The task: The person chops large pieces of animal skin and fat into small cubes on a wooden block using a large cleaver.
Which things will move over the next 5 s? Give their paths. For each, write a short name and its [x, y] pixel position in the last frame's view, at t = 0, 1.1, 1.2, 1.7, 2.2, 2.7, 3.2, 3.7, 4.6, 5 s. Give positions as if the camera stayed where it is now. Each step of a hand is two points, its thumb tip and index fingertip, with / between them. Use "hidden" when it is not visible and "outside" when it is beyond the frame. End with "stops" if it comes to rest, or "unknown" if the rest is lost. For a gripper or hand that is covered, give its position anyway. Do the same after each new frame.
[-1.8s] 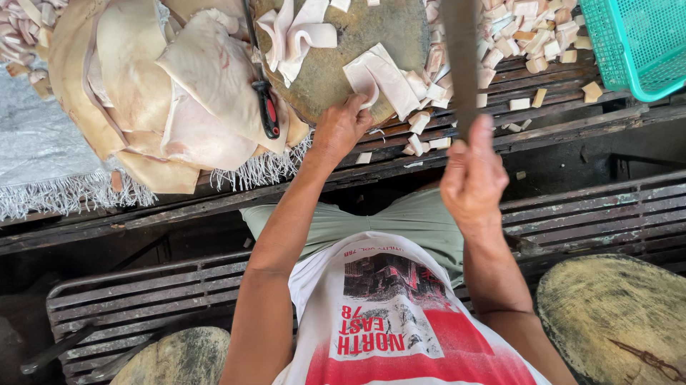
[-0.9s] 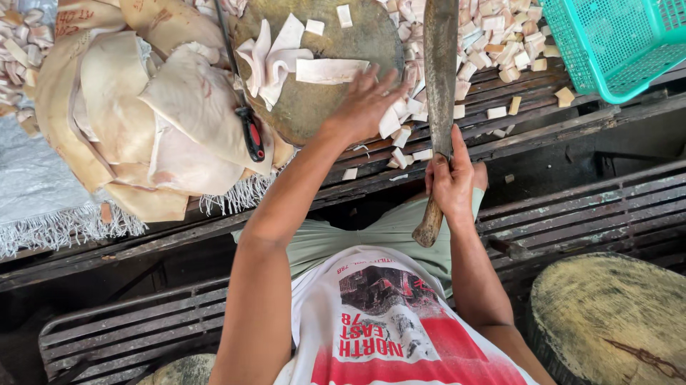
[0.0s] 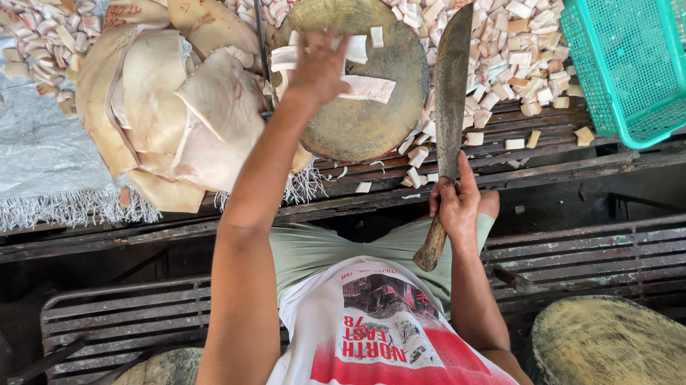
large cleaver: [450, 112] [393, 118] [404, 107] [390, 123] [389, 118] [381, 128] [375, 133] [409, 131] [450, 127] [393, 127]
strip of pork skin: [362, 88] [366, 135] [364, 136] [362, 142] [358, 142] [361, 141] [356, 140] hidden hidden hidden
strip of pork skin: hidden [296, 78] [296, 78] [296, 78] [296, 78] [296, 78] [296, 78] [295, 81] [367, 114] [357, 139]
left hand: [345, 90]/[347, 31] [339, 161]/[344, 138] [342, 160]/[345, 144] [344, 162]/[345, 150] [347, 160]/[346, 155] [350, 154]/[354, 149] [354, 155]/[349, 151] [309, 104]/[292, 77] [357, 108]/[352, 99] [347, 158]/[334, 135]
right hand: [444, 181]/[464, 150] [424, 199]/[425, 165] [433, 197]/[437, 165] [423, 197]/[426, 165] [421, 199]/[423, 169] [417, 204]/[417, 173] [413, 212]/[412, 180] [439, 202]/[447, 173] [453, 201]/[468, 166] [424, 203]/[427, 173]

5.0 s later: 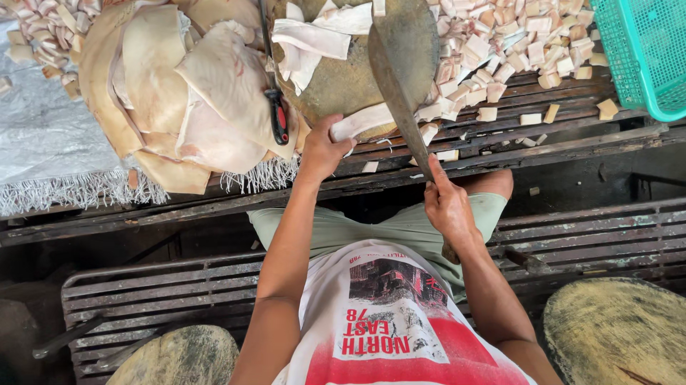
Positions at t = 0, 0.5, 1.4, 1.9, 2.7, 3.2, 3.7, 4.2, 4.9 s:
large cleaver: [399, 107] [385, 107] [429, 75] [422, 79] [388, 96] [425, 90] [454, 95] [518, 71] [397, 95]
strip of pork skin: [312, 37] [312, 37] [312, 37] [312, 37] [312, 37] [318, 40] [372, 70] [389, 107] [377, 115]
left hand: [352, 141]/[338, 117] [353, 144]/[343, 124] [360, 132]/[353, 117] [365, 130]/[356, 114] [345, 122]/[333, 96] [299, 43]/[304, 11] [361, 89]/[359, 59] [379, 130]/[372, 105] [359, 145]/[357, 117]
right hand: [431, 186]/[435, 154] [428, 189]/[428, 156] [439, 174]/[445, 147] [432, 177]/[442, 149] [422, 182]/[427, 150] [448, 168]/[457, 137] [460, 175]/[473, 143] [473, 174]/[504, 151] [438, 178]/[439, 144]

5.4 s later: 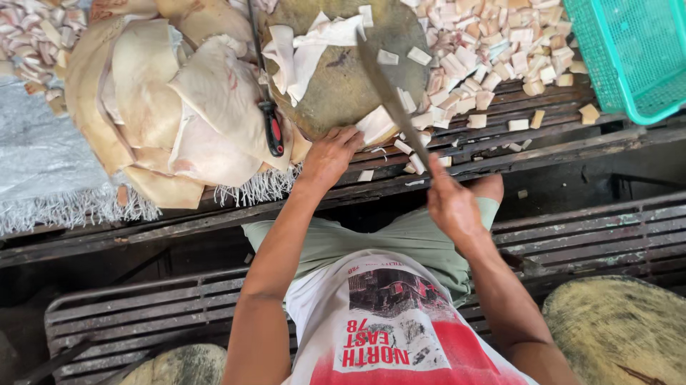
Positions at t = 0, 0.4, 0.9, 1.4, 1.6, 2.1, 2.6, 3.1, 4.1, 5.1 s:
large cleaver: [390, 102] [382, 112] [378, 112] [389, 136] [446, 92] [451, 97] [441, 95] [387, 109] [382, 108] [388, 115]
strip of pork skin: [338, 32] [338, 32] [338, 32] [338, 32] [338, 32] [360, 30] [373, 111] [368, 117] [371, 121] hidden
strip of pork skin: [305, 64] [305, 64] [305, 64] [305, 64] [305, 64] [305, 64] [305, 64] [305, 64] [305, 64] [318, 41]
left hand: [355, 148]/[360, 134] [360, 144]/[363, 135] [362, 140]/[365, 133] [313, 69]/[310, 39] [322, 49]/[326, 18] [345, 66]/[341, 35] [357, 134]/[357, 114] [358, 138]/[355, 120] [364, 135]/[359, 127] [315, 91]/[307, 67]
right hand: [432, 182]/[434, 150] [428, 191]/[426, 158] [424, 197]/[420, 163] [442, 205]/[441, 173] [464, 174]/[471, 143] [461, 169]/[472, 139] [465, 174]/[473, 143] [427, 188]/[426, 155] [425, 187]/[423, 155] [437, 188]/[438, 155]

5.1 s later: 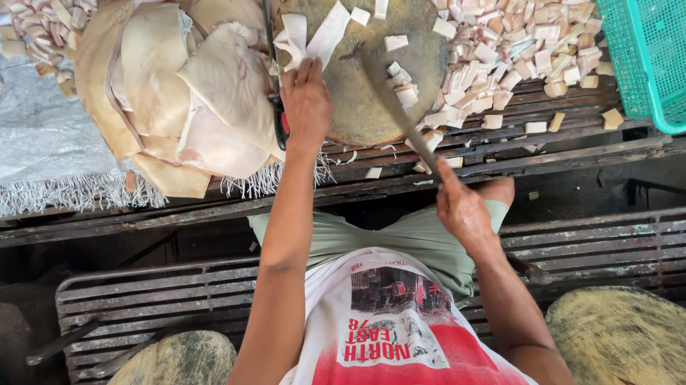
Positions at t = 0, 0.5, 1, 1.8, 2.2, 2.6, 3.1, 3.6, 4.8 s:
large cleaver: [397, 112] [445, 92] [450, 95] [474, 76] [431, 76] [404, 101] [403, 100] [401, 99] [482, 82]
strip of pork skin: [327, 36] [342, 37] [389, 90] [383, 120] [381, 116] [380, 124] [384, 123] [385, 121] hidden
left hand: [322, 85]/[316, 59] [341, 68]/[336, 57] [385, 112]/[380, 77] [349, 157]/[358, 124] [344, 146]/[358, 128] [350, 143]/[364, 126] [359, 137]/[368, 122] [363, 133]/[371, 119] [326, 47]/[294, 29]
right hand: [442, 189]/[445, 156] [461, 169]/[471, 138] [459, 180]/[476, 148] [478, 175]/[493, 147] [456, 176]/[466, 145] [446, 181]/[447, 149] [442, 181]/[446, 149] [440, 184]/[444, 152] [485, 157]/[499, 128]

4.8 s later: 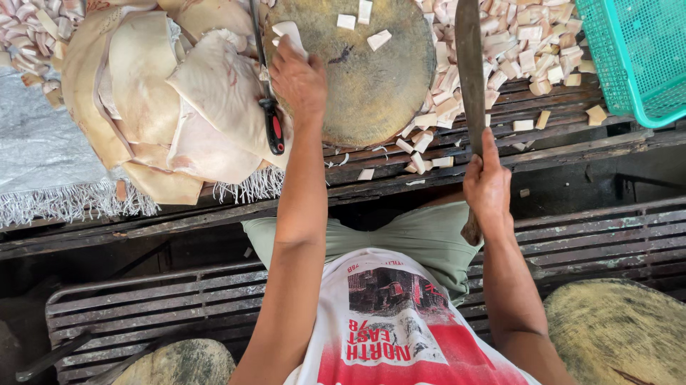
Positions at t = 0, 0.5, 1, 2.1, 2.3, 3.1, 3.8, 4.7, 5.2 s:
large cleaver: [472, 86] [437, 100] [434, 101] [390, 101] [438, 81] [382, 115] [445, 101] [430, 76] [433, 77]
strip of pork skin: [288, 36] [290, 54] [385, 107] [376, 117] [376, 119] [374, 126] hidden hidden hidden
strip of pork skin: [313, 82] [313, 82] [313, 82] [313, 82] [313, 82] [313, 82] [312, 74] [381, 122] [377, 126]
left hand: [317, 55]/[285, 38] [303, 81]/[280, 65] [366, 119]/[375, 103] [368, 137]/[356, 117] [369, 132]/[359, 116] [376, 136]/[365, 121] [318, 90]/[301, 74] [346, 141]/[355, 128] [343, 141]/[356, 128]
right hand: [477, 158]/[489, 130] [451, 174]/[460, 143] [447, 180]/[458, 146] [432, 184]/[432, 152] [459, 182]/[468, 155] [425, 193]/[425, 158] [465, 177]/[473, 147] [451, 178]/[458, 153] [445, 182]/[455, 155]

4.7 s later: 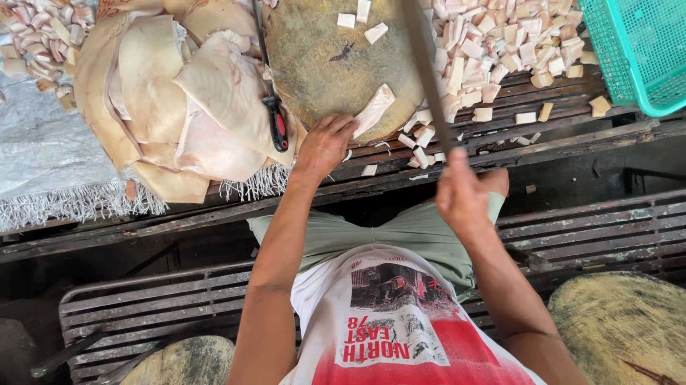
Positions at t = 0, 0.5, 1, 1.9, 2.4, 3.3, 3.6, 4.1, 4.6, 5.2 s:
large cleaver: [426, 70] [429, 70] [419, 80] [432, 83] [226, 97] [415, 82] [388, 92] [544, 70] [392, 120] [393, 109]
large sheet of pork skin: [227, 93] [227, 93] [227, 93] [205, 101] [191, 97] [344, 90] [359, 95] [364, 88] [361, 102] [356, 101]
left hand: [344, 137]/[353, 123] [342, 137]/[354, 124] [345, 134]/[355, 125] [248, 136]/[210, 142] [242, 127]/[225, 120] [348, 134]/[328, 108] [337, 116]/[290, 97] [326, 104]/[313, 105] [328, 115]/[320, 105] [310, 64]/[298, 57]
right hand: [449, 171]/[455, 146] [443, 176]/[452, 147] [437, 181]/[445, 153] [439, 158]/[449, 125] [288, 154]/[274, 123] [430, 167]/[439, 134] [425, 179]/[427, 148] [492, 175]/[534, 151] [437, 196]/[436, 167] [429, 190]/[433, 161]

